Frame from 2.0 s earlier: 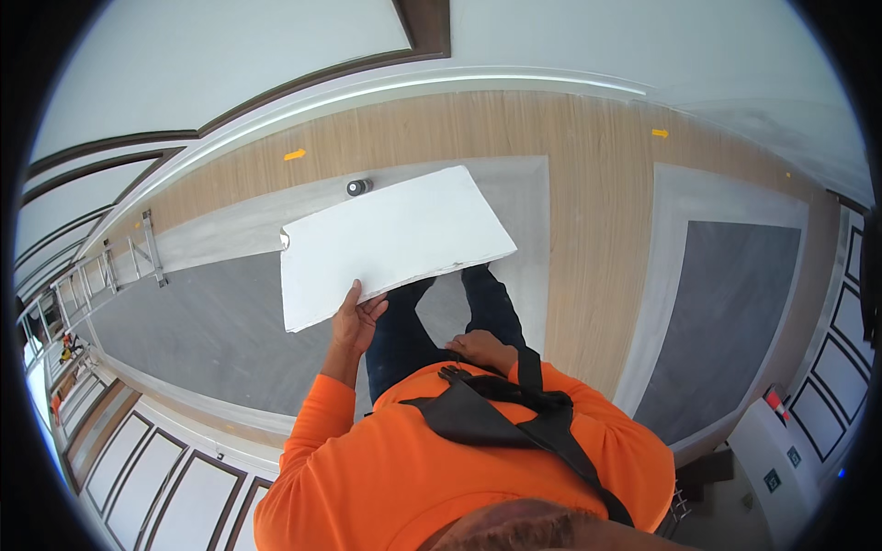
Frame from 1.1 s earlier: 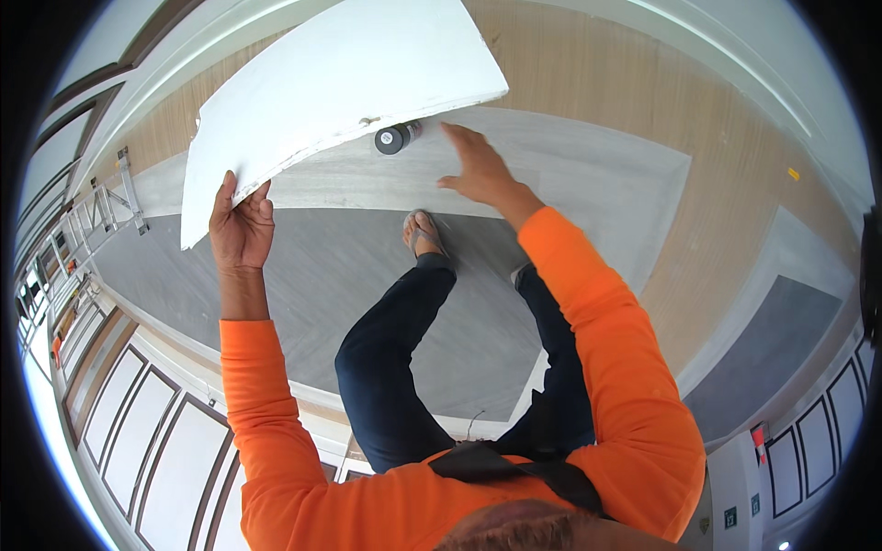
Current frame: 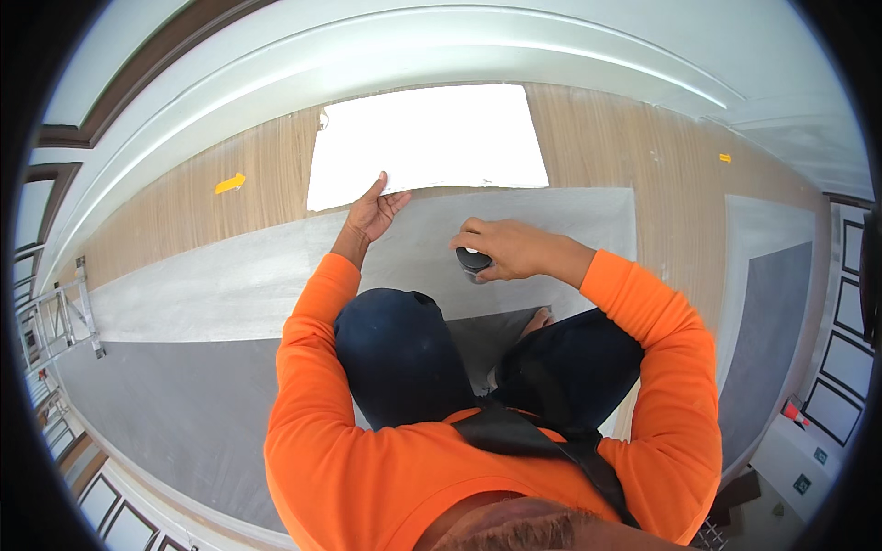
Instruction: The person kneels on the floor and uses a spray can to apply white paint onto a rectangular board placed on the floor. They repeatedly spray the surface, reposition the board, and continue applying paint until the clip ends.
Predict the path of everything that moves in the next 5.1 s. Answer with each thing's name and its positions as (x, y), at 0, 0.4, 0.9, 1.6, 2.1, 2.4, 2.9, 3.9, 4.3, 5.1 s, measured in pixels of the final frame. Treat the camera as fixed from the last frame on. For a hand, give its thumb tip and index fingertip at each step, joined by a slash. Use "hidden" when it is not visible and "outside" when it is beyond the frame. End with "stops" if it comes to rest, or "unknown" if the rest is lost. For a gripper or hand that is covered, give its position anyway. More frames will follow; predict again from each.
spray paint can: (474, 263) (467, 246) (474, 266) (504, 265) (531, 282) (549, 313) (470, 302) (563, 235) (554, 236) (585, 277)
black spray can cap: (474, 256) (482, 240) (480, 226) (480, 220) (475, 205) (476, 196) (451, 153) (341, 260) (363, 263) (363, 263)
left hand: (383, 172)/(397, 174) (401, 165)/(413, 169) (387, 170)/(418, 208) (459, 235)/(445, 198) (466, 233)/(461, 182) (502, 223)/(491, 154) (475, 151)/(439, 127) (354, 280)/(344, 246) (379, 188)/(353, 171) (448, 78)/(403, 90)
right hand: (483, 278)/(457, 249) (491, 265)/(470, 230) (480, 249)/(466, 208) (462, 241)/(471, 199) (469, 241)/(474, 198) (487, 238)/(471, 201) (467, 244)/(468, 193) (538, 216)/(571, 174) (534, 233)/(558, 189) (588, 306)/(616, 277)

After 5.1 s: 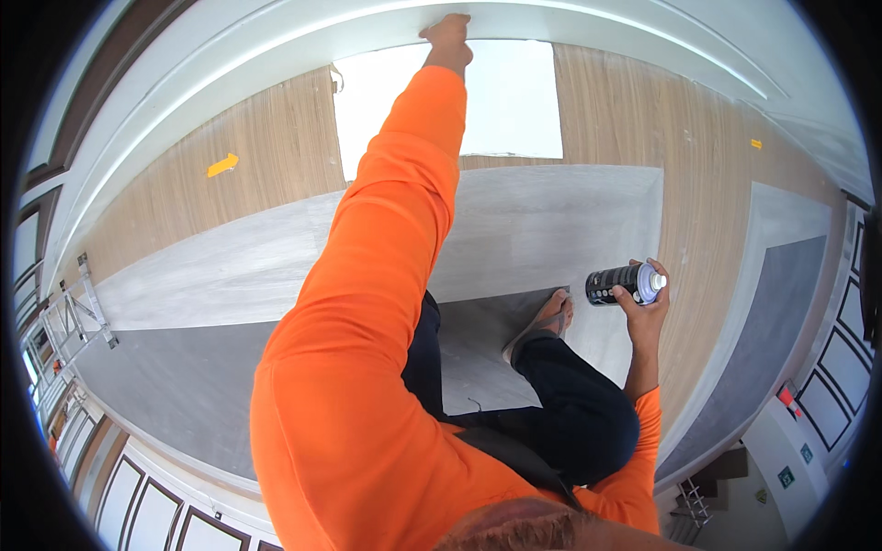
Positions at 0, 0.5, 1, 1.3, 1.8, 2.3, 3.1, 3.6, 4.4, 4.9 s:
white rectangular board: (452, 102) (438, 83) (488, 100) (489, 105) (511, 119) (572, 162) (646, 154) (646, 161) (667, 186) (667, 186)
spray paint can: (623, 285) (612, 302) (641, 315) (648, 309) (666, 296) (646, 288) (629, 266) (633, 259) (650, 255) (646, 262)
left hand: (468, 23)/(414, 35) (441, 53)/(437, 21) (424, 123)/(369, 111) (418, 120)/(391, 117) (426, 121)/(430, 126) (487, 137)/(482, 140) (591, 134)/(580, 138) (585, 128)/(554, 142) (626, 214)/(611, 182) (629, 267)/(629, 222)
right hand: (615, 291)/(646, 262) (605, 304)/(640, 283) (637, 313)/(666, 304) (648, 306)/(676, 300) (672, 290)/(698, 292) (654, 284)/(668, 283) (629, 260)/(643, 258) (632, 254)/(654, 256) (653, 255)/(676, 257) (676, 283)/(678, 253)

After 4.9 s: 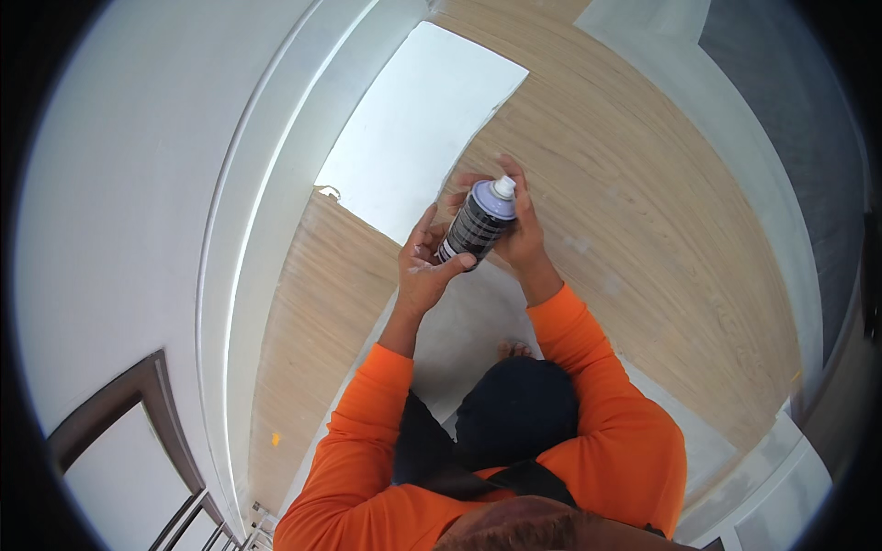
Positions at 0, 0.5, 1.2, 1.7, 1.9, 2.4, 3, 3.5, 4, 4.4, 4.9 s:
spray paint can: (477, 225) (484, 221) (575, 145) (474, 175) (432, 139) (427, 139) (415, 111) (439, 94) (418, 94) (424, 83) (444, 104)
left hand: (471, 255)/(435, 206) (483, 256)/(423, 203) (445, 257)/(415, 231) (421, 247)/(382, 209) (422, 237)/(384, 205) (422, 238)/(385, 205) (422, 243)/(385, 207) (423, 250)/(386, 209) (418, 253)/(385, 211) stops
right hand: (518, 200)/(493, 156) (549, 172)/(481, 174) (614, 134)/(556, 120) (479, 144)/(468, 147) (414, 124)/(421, 124) (409, 127)/(421, 121) (396, 94)/(410, 88) (424, 69)/(435, 68) (397, 82)/(414, 71) (405, 72)/(421, 63) (427, 91)/(441, 83)

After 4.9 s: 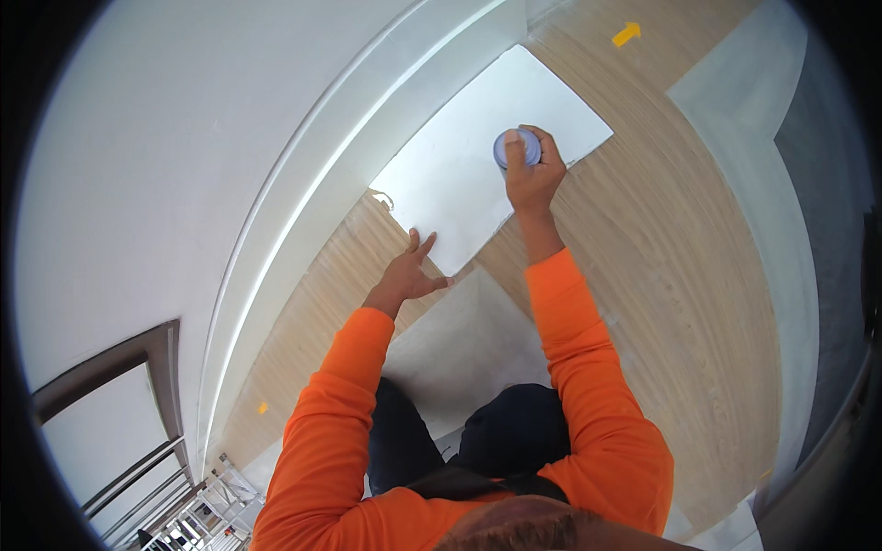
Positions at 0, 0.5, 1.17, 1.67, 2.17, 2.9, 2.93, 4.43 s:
spray paint can: (517, 152) (514, 121) (491, 129) (514, 132) (497, 131) (521, 144) (519, 148) (516, 159)
left hand: (451, 287)/(431, 235) (452, 289)/(431, 236) (450, 293)/(430, 238) (448, 296)/(428, 239) (447, 299)/(430, 240) (446, 302)/(430, 242) stops
right hand: (504, 135)/(519, 129) (486, 107)/(509, 105) (461, 120)/(491, 110) (482, 125)/(511, 113) (467, 122)/(496, 116) (494, 132)/(520, 126) (489, 138)/(516, 131) (487, 147)/(517, 142)

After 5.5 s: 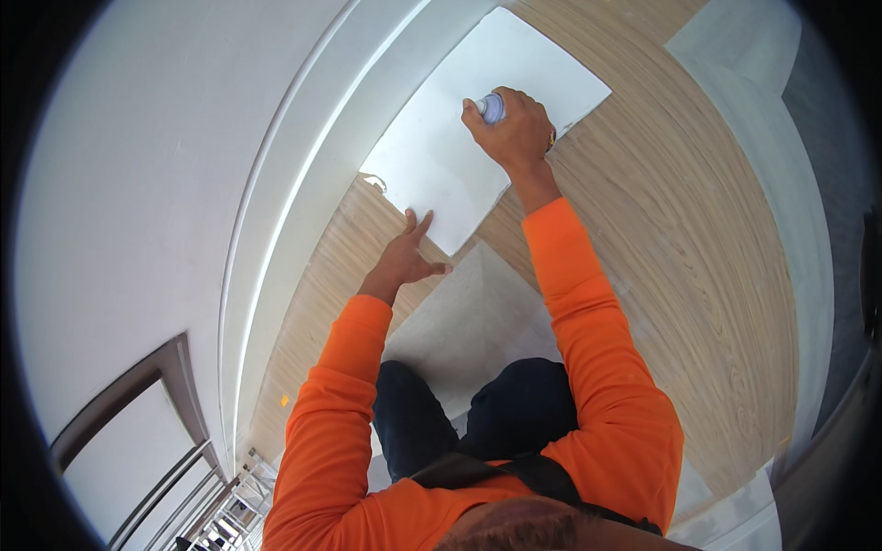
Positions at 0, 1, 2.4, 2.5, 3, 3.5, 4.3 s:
spray paint can: (500, 114) (505, 122) (503, 122) (504, 122) (504, 117) (509, 125) (484, 142)
right hand: (467, 106)/(496, 100) (473, 115)/(500, 103) (472, 115)/(498, 104) (473, 114)/(499, 104) (470, 110)/(500, 102) (475, 115)/(501, 109) (446, 141)/(472, 121)

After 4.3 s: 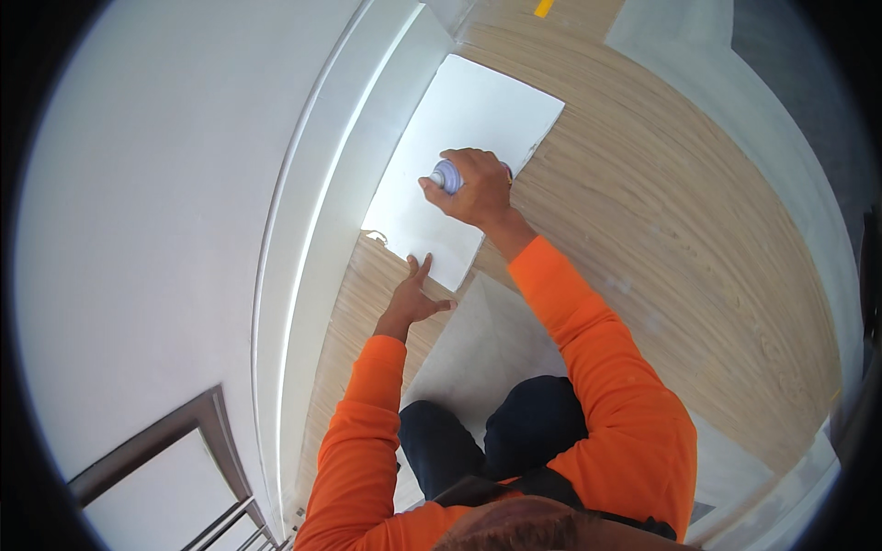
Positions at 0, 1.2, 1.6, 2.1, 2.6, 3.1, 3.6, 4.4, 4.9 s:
white rectangular board: (459, 165) (456, 175) (439, 230) (391, 349) (360, 374) (365, 369) (404, 341) (378, 358) (364, 372)
spray paint can: (460, 176) (534, 273) (527, 282) (489, 359) (430, 462) (419, 412) (457, 343) (388, 349) (365, 356)
left hand: (453, 309)/(426, 253) (450, 242)/(439, 250) (423, 294)/(435, 298) (379, 385)/(406, 383) (363, 390)/(387, 385) (363, 392)/(383, 387) (381, 377)/(402, 378) (379, 379)/(389, 378) (410, 390)/(387, 381)
right hand: (427, 182)/(445, 159) (547, 232)/(531, 237) (546, 242)/(525, 241) (493, 333)/(483, 322) (418, 491)/(412, 445) (415, 400)/(405, 389) (445, 321)/(447, 319) (367, 353)/(382, 330) (347, 361)/(355, 341)

